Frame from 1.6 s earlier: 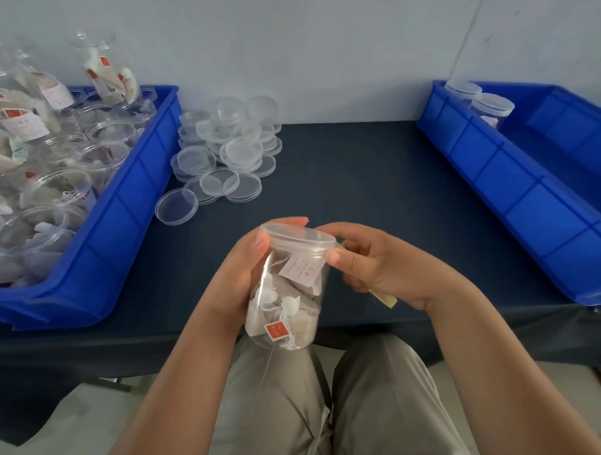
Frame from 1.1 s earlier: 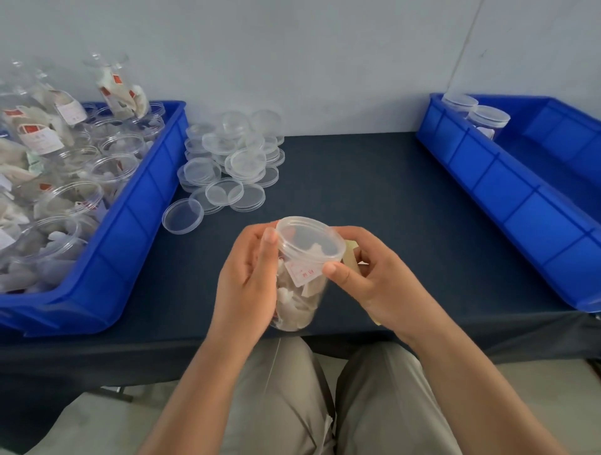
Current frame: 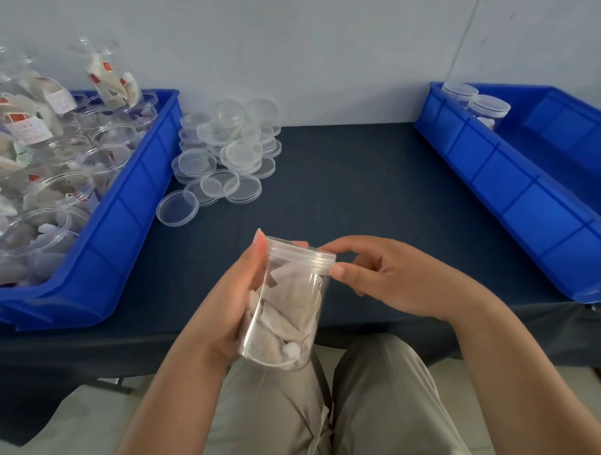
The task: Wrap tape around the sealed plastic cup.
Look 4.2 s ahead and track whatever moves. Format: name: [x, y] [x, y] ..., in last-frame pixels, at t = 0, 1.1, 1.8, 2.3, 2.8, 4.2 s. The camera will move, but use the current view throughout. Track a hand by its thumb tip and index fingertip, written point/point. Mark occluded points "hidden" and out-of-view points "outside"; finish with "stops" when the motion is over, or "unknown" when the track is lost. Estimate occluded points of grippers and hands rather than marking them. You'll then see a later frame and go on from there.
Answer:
yellowish tape roll: hidden [339, 274] [345, 283] [347, 269] [341, 266] [377, 245]
left hand: [263, 229]/[302, 249] [270, 251]/[289, 271] [265, 229]/[296, 228] [298, 271]/[276, 222] [306, 277]/[278, 239] [293, 267]/[272, 229]
right hand: [336, 262]/[314, 249] [340, 270]/[325, 250] [327, 267]/[303, 256] [331, 277]/[326, 262] [331, 277]/[320, 282] [309, 259]/[301, 228]

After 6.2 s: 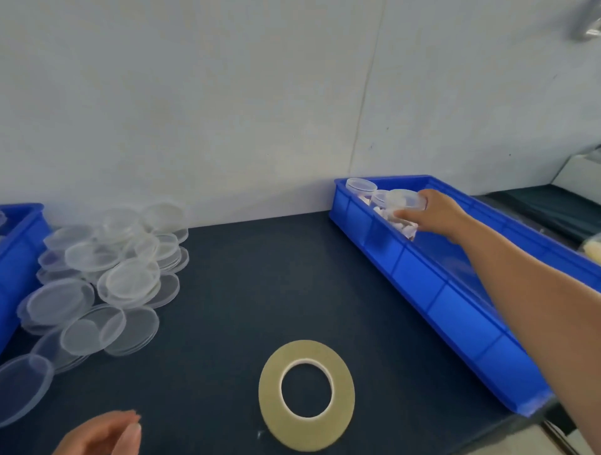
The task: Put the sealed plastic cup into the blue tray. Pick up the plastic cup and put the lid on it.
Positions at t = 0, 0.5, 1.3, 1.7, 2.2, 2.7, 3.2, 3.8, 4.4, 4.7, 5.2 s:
round translucent plastic lid: [19, 388] [19, 388] [19, 388] [19, 388] [19, 388] [19, 388] [19, 388] [21, 379] outside outside outside

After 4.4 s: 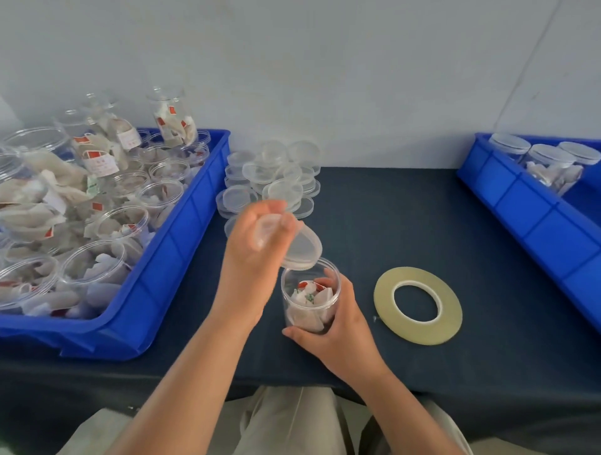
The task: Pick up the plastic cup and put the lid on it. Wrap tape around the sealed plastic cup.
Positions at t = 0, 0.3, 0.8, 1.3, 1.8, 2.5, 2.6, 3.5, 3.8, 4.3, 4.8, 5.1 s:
yellowish tape roll: [418, 305] [418, 305] [418, 305] [418, 305] [418, 305] [418, 305] [418, 305] [418, 305] [416, 304] [410, 307] [404, 337] [395, 333]
clear plastic cup of tea bags: [310, 296] [317, 298] [330, 293] [324, 305] [325, 300] [332, 298] [335, 299] [344, 316] [335, 321] stops
round translucent plastic lid: [289, 242] [311, 276] [318, 280] [319, 294] [320, 290] [324, 287] [324, 286] [328, 290] [322, 294] stops
left hand: [293, 214]/[285, 204] [332, 284]/[308, 253] [357, 293]/[328, 257] [350, 319]/[344, 307] [362, 305]/[328, 257] [351, 294]/[344, 268] [361, 296]/[334, 260] [346, 295]/[341, 273] [364, 310]/[339, 265] [415, 323]/[393, 284] [388, 331]/[390, 325] [375, 329]/[376, 326]
right hand: [281, 334]/[321, 270] [281, 326]/[320, 268] [295, 316]/[304, 285] [289, 334]/[309, 282] [288, 321]/[300, 285] [292, 318]/[310, 278] [300, 307]/[312, 278] [314, 345]/[335, 269] [399, 333]/[407, 311] [446, 325]/[424, 330] [399, 350]/[385, 311] [397, 350]/[382, 328]

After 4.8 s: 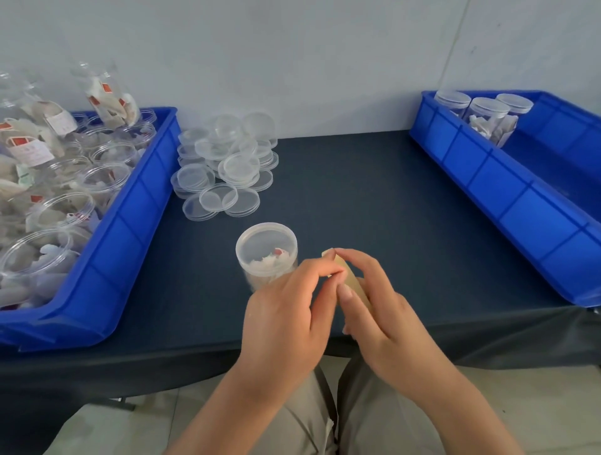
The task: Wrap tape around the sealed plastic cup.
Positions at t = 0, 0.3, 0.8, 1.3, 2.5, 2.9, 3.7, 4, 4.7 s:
yellowish tape roll: [349, 280] [342, 279] [335, 257] [332, 262] [338, 265] [338, 262] [334, 258] [332, 266] [327, 273]
clear plastic cup of tea bags: [269, 260] [269, 260] [269, 260] [276, 285] [277, 286] [272, 289] [282, 293] [277, 295] [273, 306]
round translucent plastic lid: [267, 247] [267, 247] [267, 247] [276, 243] [280, 246] [278, 249] [288, 251] [285, 254] [282, 253]
left hand: [331, 273]/[335, 270] [320, 275]/[323, 273] [276, 276]/[242, 252] [281, 248]/[254, 214] [299, 252]/[271, 230] [287, 253]/[276, 238] [272, 245]/[275, 226] [291, 250]/[277, 229] [261, 241]/[294, 256]
right hand: [342, 289]/[331, 259] [343, 291]/[330, 275] [325, 269]/[316, 267] [325, 257]/[316, 261] [307, 256]/[307, 259] [317, 253]/[309, 253] [304, 253]/[311, 259] [305, 263]/[312, 243] [323, 259]/[318, 257]

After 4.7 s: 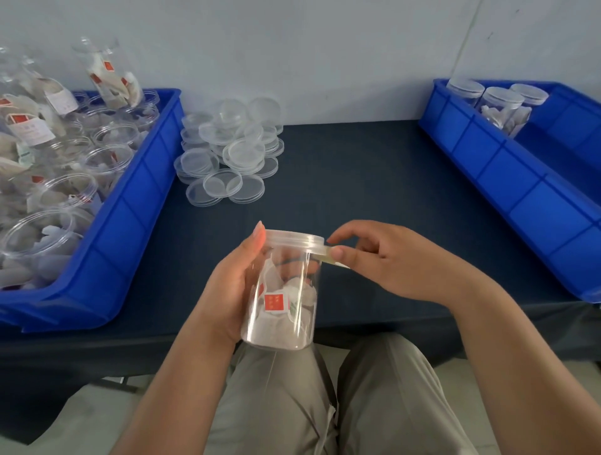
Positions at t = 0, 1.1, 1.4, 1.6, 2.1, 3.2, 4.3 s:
yellowish tape roll: [338, 260] [342, 253] [343, 262] [342, 250] hidden [354, 257] [356, 260]
clear plastic cup of tea bags: [285, 291] [288, 276] [289, 285] [287, 288] [292, 302] [299, 279] [292, 291]
round translucent plastic lid: [292, 238] [289, 232] [295, 236] [293, 238] [305, 249] [301, 241] [293, 248]
left hand: [270, 226]/[301, 243] [299, 237]/[290, 230] [290, 229]/[296, 247] [285, 228]/[300, 254] [284, 224]/[333, 253] [325, 252]/[288, 211] [294, 246]/[292, 222]
right hand: [333, 246]/[327, 244] [334, 257]/[329, 239] [348, 251]/[364, 276] [347, 245]/[364, 263] [336, 252]/[332, 253] [324, 255]/[321, 237] [332, 253]/[327, 253]

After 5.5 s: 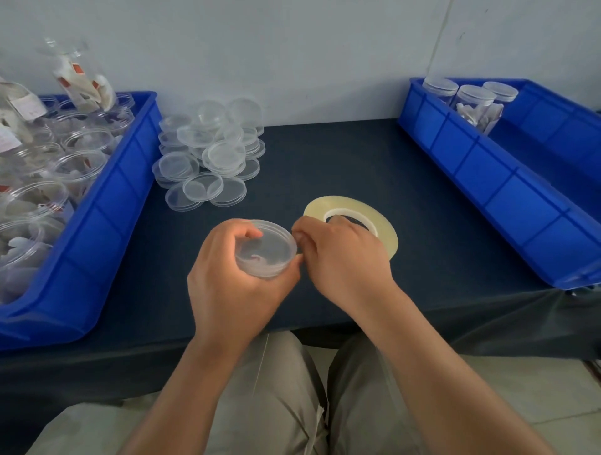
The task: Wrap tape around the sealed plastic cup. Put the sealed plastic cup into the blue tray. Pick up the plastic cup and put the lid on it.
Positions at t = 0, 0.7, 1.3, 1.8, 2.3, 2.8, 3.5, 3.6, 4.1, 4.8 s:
yellowish tape roll: [351, 230] [352, 244] stops
clear plastic cup of tea bags: [265, 263] [256, 277] [273, 280] [278, 287] [281, 271] [476, 53] [466, 81] [464, 84] [460, 97] [460, 97]
round translucent plastic lid: [264, 247] [225, 240] [239, 238] [249, 231] [285, 203] outside hidden hidden hidden [451, 66]
left hand: [303, 263]/[258, 236] [282, 256]/[244, 227] [255, 222]/[256, 209] [239, 218]/[267, 211] [237, 211]/[269, 197] [254, 212]/[272, 216] unknown
right hand: [310, 231]/[301, 235] [311, 257]/[310, 234] [287, 247]/[281, 215] [292, 242]/[283, 216] [279, 282]/[290, 206] [470, 37]/[512, 9] unknown

